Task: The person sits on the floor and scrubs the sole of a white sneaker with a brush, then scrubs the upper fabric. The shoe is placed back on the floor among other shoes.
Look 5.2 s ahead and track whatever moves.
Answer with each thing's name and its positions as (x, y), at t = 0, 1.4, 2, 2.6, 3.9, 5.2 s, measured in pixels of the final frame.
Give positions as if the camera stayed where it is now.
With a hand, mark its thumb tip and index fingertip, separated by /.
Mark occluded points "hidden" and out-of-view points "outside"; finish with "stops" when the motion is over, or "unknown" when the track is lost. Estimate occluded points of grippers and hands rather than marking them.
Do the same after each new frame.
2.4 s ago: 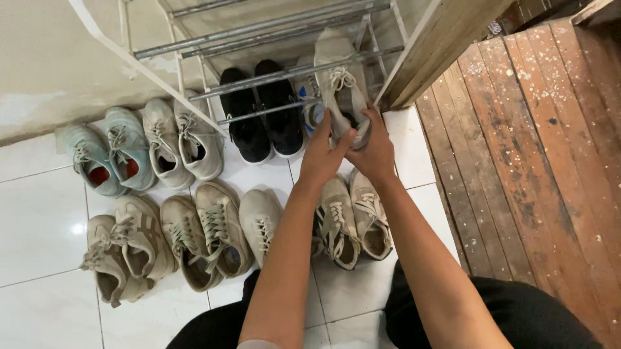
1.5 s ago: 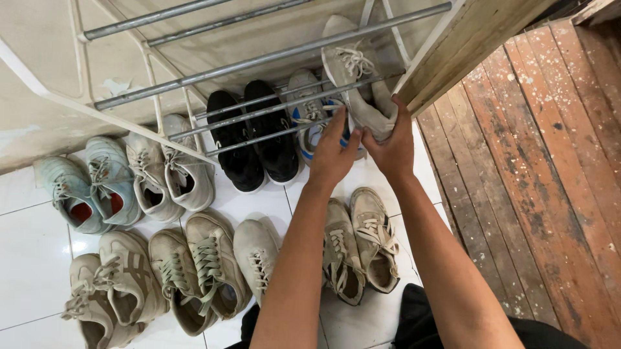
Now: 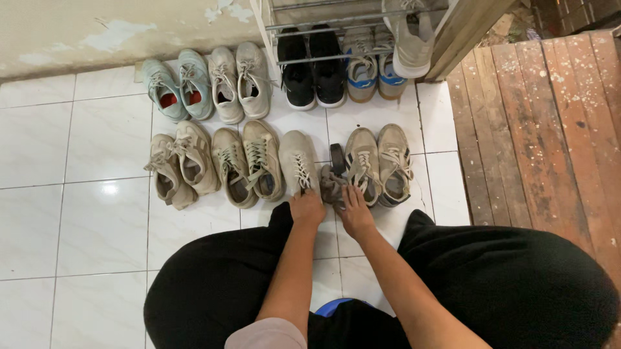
light grey sneaker with white sole: (300, 172) (322, 135) (342, 150) (338, 140) (339, 144) (327, 141)
grey cleaning cloth: (332, 186) (365, 131) (351, 146) (340, 149) (339, 158) (357, 104)
left hand: (319, 200)/(310, 192) (325, 150)/(306, 148) (348, 177)/(332, 176) (337, 174)/(333, 180) (334, 175)/(325, 182) (341, 173)/(330, 182)
right hand: (341, 213)/(338, 202) (393, 114)/(382, 109) (355, 159)/(362, 129) (345, 177)/(344, 147) (346, 174)/(335, 157) (361, 120)/(360, 102)

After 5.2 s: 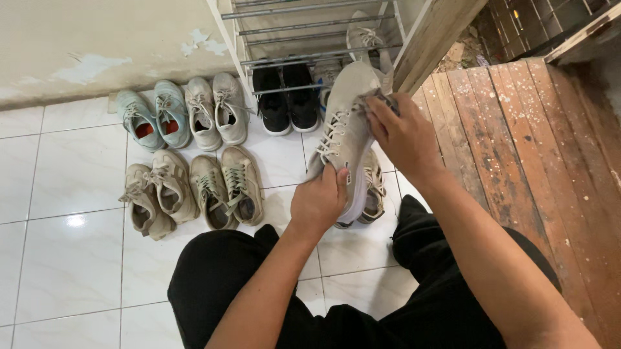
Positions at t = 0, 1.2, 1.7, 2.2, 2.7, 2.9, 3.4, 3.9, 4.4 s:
light grey sneaker with white sole: (344, 141) (345, 143) (340, 140) (359, 146) (339, 134) (354, 139) (349, 136) (356, 139) (346, 140)
grey cleaning cloth: (376, 103) (356, 147) (347, 157) (395, 105) (350, 161) (384, 115) (364, 140) (385, 109) (348, 162)
left hand: (347, 171)/(334, 180) (340, 170)/(329, 178) (332, 167)/(329, 174) (356, 177)/(345, 184) (334, 162)/(330, 168) (352, 172)/(342, 179) (343, 166)/(335, 176) (351, 169)/(343, 178) (340, 160)/(337, 165)
right hand: (370, 118)/(370, 100) (354, 161)/(344, 140) (350, 167)/(344, 141) (393, 112)/(399, 90) (349, 168)/(359, 141) (379, 121)/(394, 102) (359, 149)/(371, 127) (383, 120)/(389, 100) (349, 170)/(344, 145)

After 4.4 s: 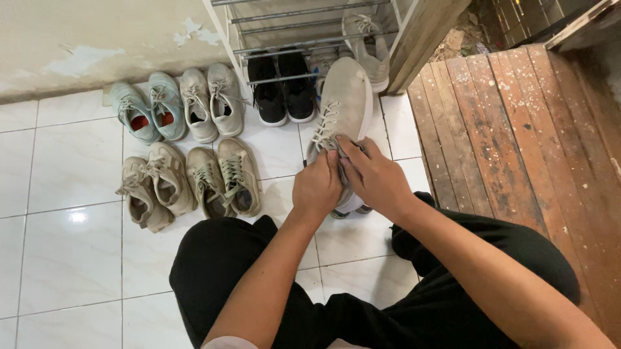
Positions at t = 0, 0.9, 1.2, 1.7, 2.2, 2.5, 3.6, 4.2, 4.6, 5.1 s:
light grey sneaker with white sole: (341, 131) (348, 146) (347, 151) (346, 144) (342, 141) (350, 142) (357, 146) (354, 144) (349, 140) (355, 144)
grey cleaning cloth: (343, 153) (357, 139) (373, 114) (358, 137) (343, 152) (364, 128) (396, 103) (377, 118) (348, 155) (383, 115)
left hand: (335, 152)/(332, 157) (338, 161)/(331, 174) (338, 162)/(332, 175) (336, 159)/(333, 171) (333, 159)/(329, 173) (343, 163)/(335, 175) (349, 169)/(337, 182) (345, 170)/(335, 183) (337, 164)/(331, 178) (350, 171)/(341, 183)
right hand: (344, 162)/(339, 136) (358, 149)/(349, 129) (372, 127)/(368, 108) (359, 144)/(351, 124) (349, 163)/(343, 136) (366, 137)/(360, 118) (390, 117)/(390, 98) (376, 135)/(372, 110) (352, 172)/(350, 142) (380, 126)/(380, 101)

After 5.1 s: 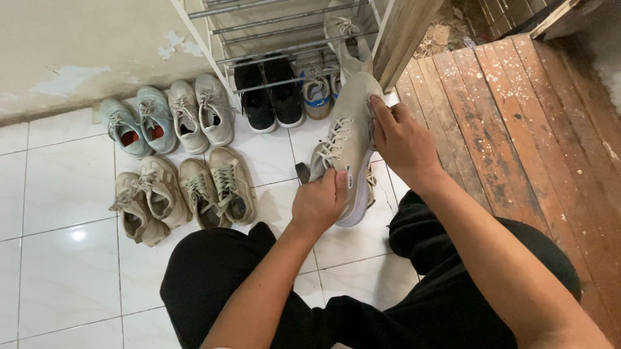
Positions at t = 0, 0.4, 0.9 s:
light grey sneaker with white sole: (348, 145) (331, 139) (345, 146)
grey cleaning cloth: (375, 114) (332, 165) (362, 130)
left hand: (344, 173)/(336, 185) (321, 160)/(324, 172) (339, 170)/(334, 184)
right hand: (372, 125)/(371, 101) (338, 184)/(336, 151) (362, 135)/(365, 108)

